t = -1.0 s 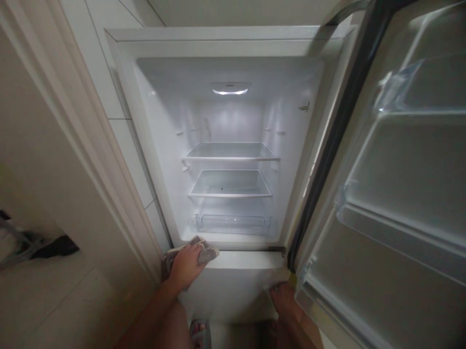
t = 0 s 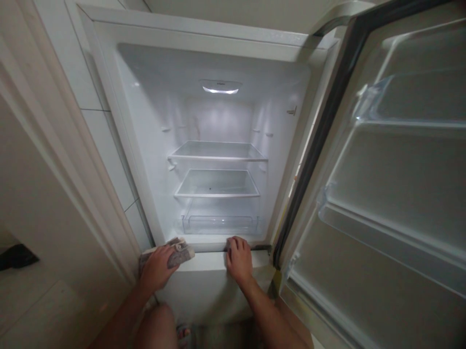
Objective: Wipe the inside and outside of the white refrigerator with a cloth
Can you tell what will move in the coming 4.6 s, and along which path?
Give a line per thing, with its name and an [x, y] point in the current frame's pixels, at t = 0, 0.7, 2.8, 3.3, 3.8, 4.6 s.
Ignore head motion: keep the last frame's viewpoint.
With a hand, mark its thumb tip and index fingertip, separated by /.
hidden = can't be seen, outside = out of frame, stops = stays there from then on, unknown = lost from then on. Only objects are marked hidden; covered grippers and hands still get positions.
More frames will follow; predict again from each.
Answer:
grey patterned cloth: [169, 256] [176, 255] hidden hidden [208, 260] [211, 260]
left hand: [175, 263]/[179, 252] [190, 253]/[186, 250] unknown

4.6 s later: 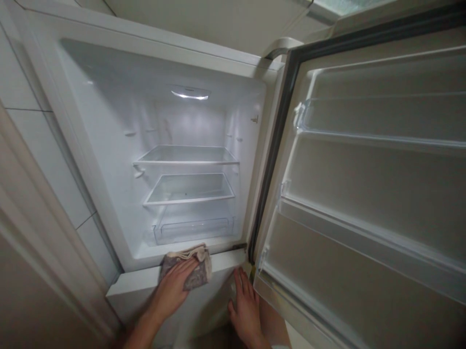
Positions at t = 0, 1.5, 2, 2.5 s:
grey patterned cloth: [188, 268] hidden [154, 284] [143, 279]
clear plastic fridge drawer: [194, 222] [171, 274] [177, 244] [185, 209]
right hand: [237, 302]/[234, 270] [157, 335]/[170, 275] [174, 276]/[172, 256] [181, 230]/[175, 206]

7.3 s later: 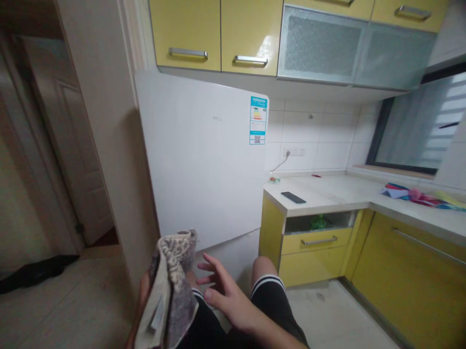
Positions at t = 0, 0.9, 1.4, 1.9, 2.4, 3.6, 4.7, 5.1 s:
grey patterned cloth: [171, 289] [215, 257] [230, 246] [229, 235] [225, 223] [222, 222] [219, 229] [237, 236]
white upper refrigerator door: [205, 160] [205, 160] [206, 156] [213, 144] stops
left hand: [179, 256]/[181, 254] [196, 231]/[211, 236] [182, 215]/[176, 218] [219, 223]/[216, 221] [220, 208]/[213, 212] [212, 206]/[211, 213] [209, 211]/[206, 218] [228, 245]/[224, 242]
right hand: [203, 299]/[202, 257] [243, 235]/[240, 229] [233, 238]/[232, 234] [233, 223]/[233, 219] [237, 217]/[241, 217] [221, 235]/[217, 229] [232, 222]/[228, 222] [237, 204]/[235, 208]

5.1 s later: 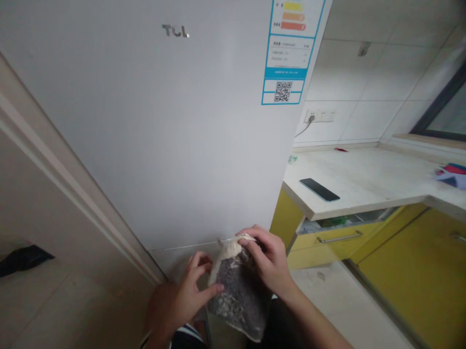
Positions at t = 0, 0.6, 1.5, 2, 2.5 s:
grey patterned cloth: [240, 288] [260, 264] [266, 262] [226, 254] [213, 257]
left hand: [225, 285]/[219, 270] [214, 280]/[209, 276] [224, 263]/[220, 266] [189, 250]/[183, 247] [166, 235]/[157, 233]
right hand: [241, 238]/[237, 241] [276, 212]/[272, 214] [306, 210]/[293, 208] [274, 220]/[272, 217] [268, 215]/[268, 218]

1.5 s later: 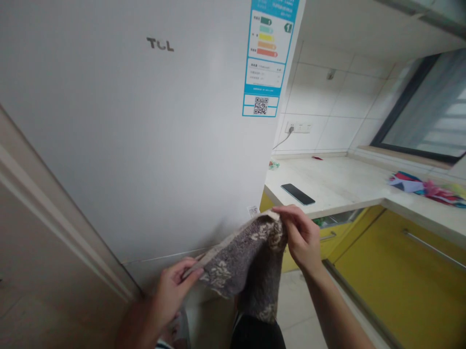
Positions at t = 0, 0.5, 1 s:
grey patterned cloth: [246, 264] [207, 259] [193, 263]
left hand: [205, 269]/[202, 273] [167, 257]/[161, 255] [143, 243]/[133, 242]
right hand: [281, 212]/[271, 211] [254, 223]/[253, 221] [248, 218]/[248, 221]

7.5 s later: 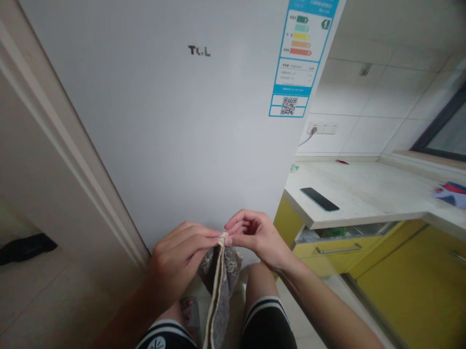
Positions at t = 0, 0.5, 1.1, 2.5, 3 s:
grey patterned cloth: [220, 286] [216, 297] [216, 292] [218, 267] [205, 280]
left hand: [211, 240]/[222, 246] [214, 242]/[224, 239] [210, 239]/[220, 239] [202, 242]/[206, 239] [194, 260]/[190, 248]
right hand: [221, 250]/[226, 230] [219, 243]/[226, 231] [210, 252]/[214, 229] [226, 214]/[219, 213] [218, 259]/[217, 218]

